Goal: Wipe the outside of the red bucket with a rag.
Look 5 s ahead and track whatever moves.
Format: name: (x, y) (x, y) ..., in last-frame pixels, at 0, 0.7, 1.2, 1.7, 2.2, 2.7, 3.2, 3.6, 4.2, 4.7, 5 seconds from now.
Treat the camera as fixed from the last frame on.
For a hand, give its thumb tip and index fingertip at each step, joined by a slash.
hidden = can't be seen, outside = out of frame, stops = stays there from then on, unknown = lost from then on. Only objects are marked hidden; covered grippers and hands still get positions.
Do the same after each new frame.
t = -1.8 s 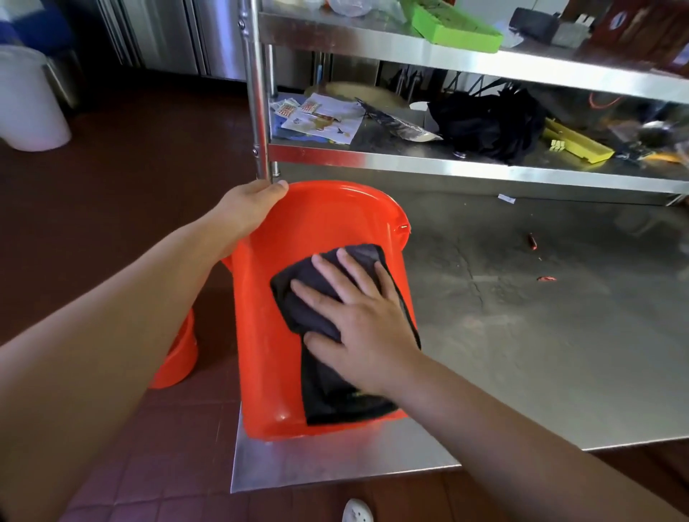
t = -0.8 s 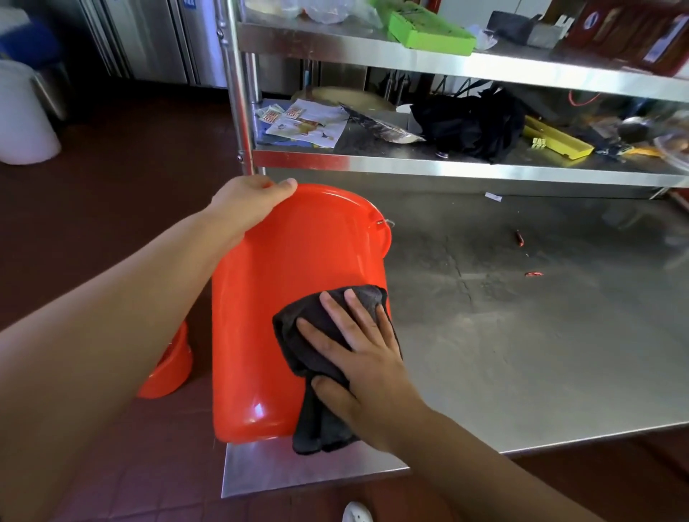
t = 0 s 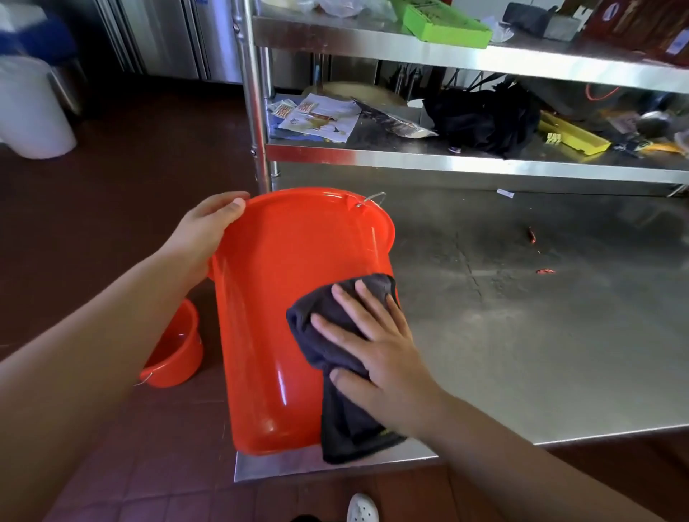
red plastic bucket: (301, 317) (306, 314) (293, 316) (329, 306) (345, 303) (354, 302) (348, 311) (329, 311) (344, 311) (355, 308) (343, 313)
dark gray rag: (350, 364) (333, 262) (337, 362) (348, 250) (387, 328) (374, 319) (370, 250) (395, 263) (379, 281) (393, 302) (408, 306)
left hand: (244, 202)/(252, 198) (281, 178)/(274, 203) (250, 191)/(253, 213) (257, 194)/(264, 212) (255, 224)/(267, 236) (310, 177)/(309, 208) (291, 185)/(294, 206) (250, 201)/(260, 210) (321, 205)/(303, 212) (340, 205)/(319, 210) (299, 215)/(293, 213)
right hand: (331, 368)/(311, 314) (311, 250)/(295, 214) (322, 371)/(301, 319) (326, 250)/(304, 215) (369, 336)/(338, 298) (348, 325)/(318, 292) (352, 237)/(333, 204) (388, 241)/(383, 209) (344, 265)/(349, 220) (369, 287)/(368, 241) (396, 281)/(402, 239)

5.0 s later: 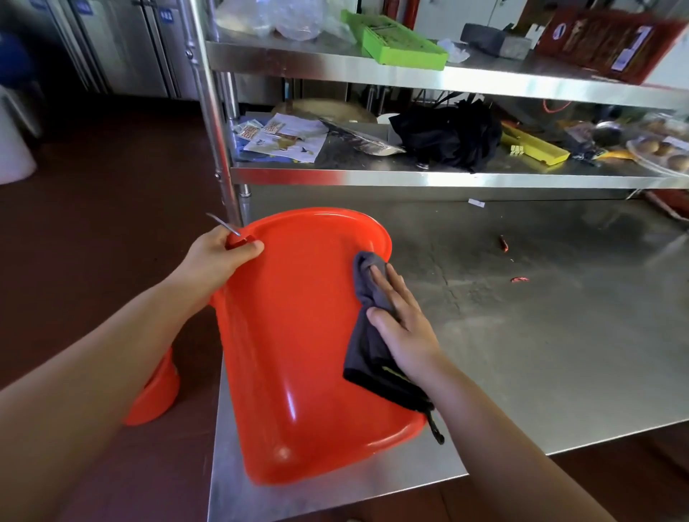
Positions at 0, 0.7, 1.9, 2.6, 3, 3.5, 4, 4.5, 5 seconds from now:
red plastic bucket: (314, 344) (339, 332) (250, 348) (268, 350) (300, 338) (288, 346) (273, 368) (238, 385) (241, 354)
dark gray rag: (379, 336) (360, 370) (294, 406) (299, 289) (275, 317) (297, 280) (314, 312) (258, 337) (265, 271)
left hand: (262, 244)/(256, 242) (324, 222)/(305, 220) (223, 209)/(208, 235) (163, 259)/(175, 286) (179, 263)/(193, 290) (161, 282)/(181, 311) (154, 268)/(184, 256) (208, 225)/(198, 256) (113, 268)/(133, 290)
right hand: (366, 310)/(369, 266) (307, 370)/(309, 312) (262, 408)/(250, 339) (269, 259)/(284, 222) (229, 335)/(215, 279) (264, 259)/(257, 218) (299, 268)/(303, 230) (235, 302)/(238, 245) (237, 239)/(224, 218)

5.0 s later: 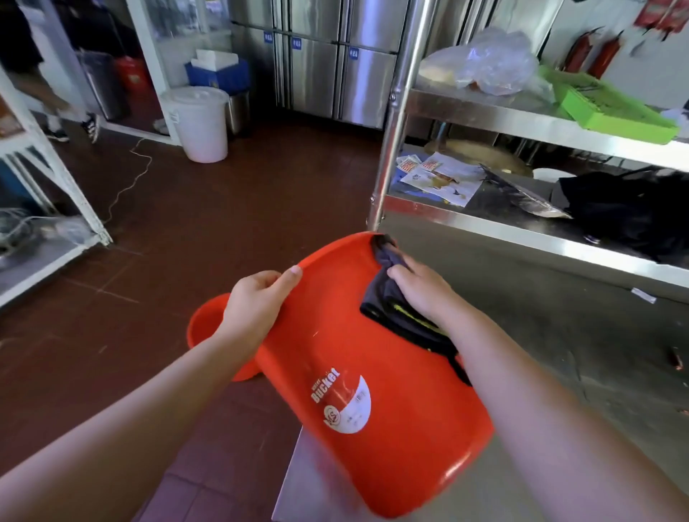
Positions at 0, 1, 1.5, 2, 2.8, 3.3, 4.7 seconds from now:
red plastic bucket: (368, 375) (369, 346) (378, 337) (377, 362) (375, 364) (304, 362) (90, 384)
dark gray rag: (403, 303) (441, 328) (462, 384) (435, 351) (453, 365) (457, 393) (188, 377)
left hand: (300, 265)/(301, 285) (317, 266)/(306, 287) (345, 259)/(327, 270) (315, 312)/(300, 323) (305, 315)/(296, 320) (225, 300)/(214, 321) (88, 433)/(93, 416)
right hand: (389, 267)/(380, 244) (427, 287)/(420, 267) (423, 390)/(418, 340) (401, 324)/(396, 280) (445, 319)/(435, 291) (453, 349)/(440, 330) (187, 367)/(182, 361)

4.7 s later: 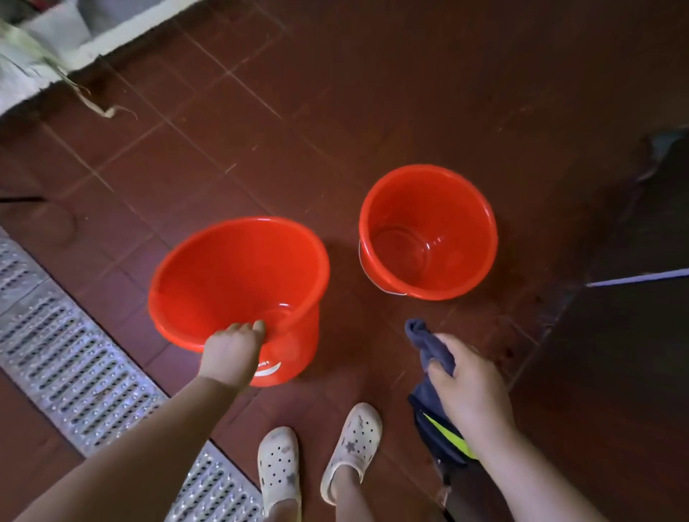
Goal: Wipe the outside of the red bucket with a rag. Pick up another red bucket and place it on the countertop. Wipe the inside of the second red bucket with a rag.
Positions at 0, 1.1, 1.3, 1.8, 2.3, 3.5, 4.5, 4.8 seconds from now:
red plastic bucket: (245, 296) (289, 315) stops
dark gray rag: (436, 396) (478, 345) (476, 349) (538, 367) outside hidden outside outside
red plastic bucket: (427, 232) (427, 232) (427, 232) (479, 248) outside hidden hidden hidden
left hand: (236, 373)/(247, 356) (401, 275)/(382, 272) (393, 267)/(372, 273) (411, 281)/(400, 279) outside/(663, 289) unknown
right hand: (433, 367)/(422, 343) (479, 320)/(476, 308) (479, 327)/(476, 313) (541, 335)/(539, 318) outside unknown

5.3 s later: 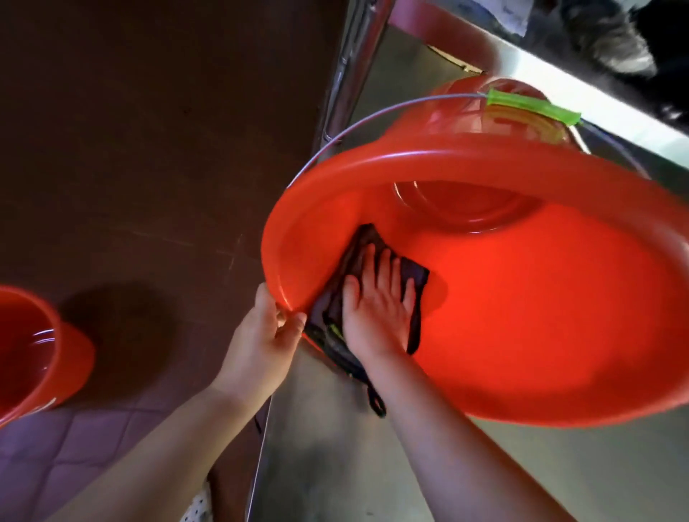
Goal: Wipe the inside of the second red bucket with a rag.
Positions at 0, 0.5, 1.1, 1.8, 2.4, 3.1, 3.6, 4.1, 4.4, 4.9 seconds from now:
dark gray rag: (364, 310) (377, 306) (385, 295) (415, 273) (338, 358) (391, 271) (351, 326) (404, 264) (335, 341) (375, 260)
red plastic bucket: (479, 264) (499, 266) (493, 273) (480, 265) (488, 301) (464, 275) (476, 278) (458, 263) (469, 273) (448, 233)
left hand: (298, 316)/(291, 297) (301, 287)/(281, 285) (314, 307)/(315, 281) (308, 258)/(302, 237) (303, 297)/(303, 292) (282, 304)/(291, 291) (286, 294)/(285, 289) (289, 309)/(290, 289) (288, 308)/(285, 289) (270, 257)/(262, 242)
right hand: (352, 280)/(373, 249) (364, 278)/(382, 243) (366, 264)/(394, 238) (399, 243)/(422, 217) (322, 347)/(344, 291) (374, 243)/(398, 219) (344, 302)/(361, 256) (381, 239)/(398, 213) (315, 315)/(342, 269) (356, 231)/(371, 201)

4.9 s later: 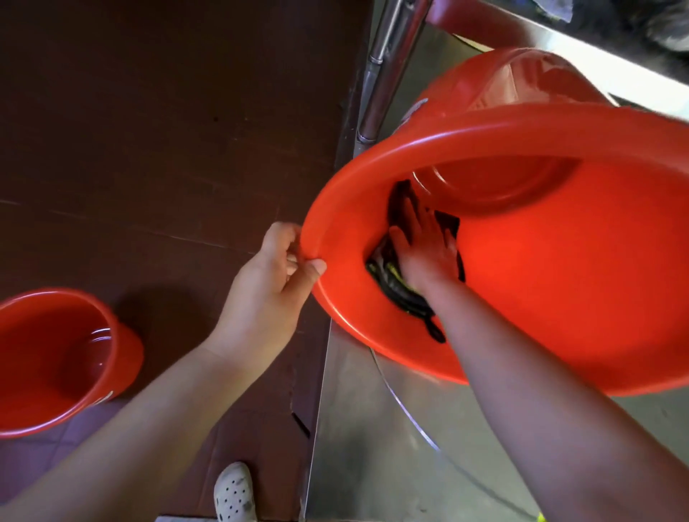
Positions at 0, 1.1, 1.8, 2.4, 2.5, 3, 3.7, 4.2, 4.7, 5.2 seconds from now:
dark gray rag: (415, 258) (445, 281) (383, 360) (453, 292) (436, 309) (437, 340) (393, 358) (455, 296) (439, 307) (423, 334)
red plastic bucket: (504, 231) (530, 284) (535, 304) (534, 305) (532, 309) (552, 337) (562, 344) (570, 335) (549, 332) (576, 343)
left hand: (324, 260)/(316, 246) (356, 271)/(348, 264) (341, 299)/(339, 302) (342, 323)/(346, 311) (343, 322)/(344, 310) (355, 305)/(346, 284) (352, 320)/(350, 314) (354, 282)/(341, 254) (340, 323)/(348, 318) (363, 292)/(355, 272)
right hand: (395, 231)/(409, 200) (428, 256)/(442, 224) (369, 336)/(389, 287) (439, 267)/(455, 236) (421, 280)/(443, 248) (417, 311)/(438, 271) (378, 330)/(409, 283) (444, 269)/(465, 237) (426, 277)/(450, 247) (410, 308)/(431, 262)

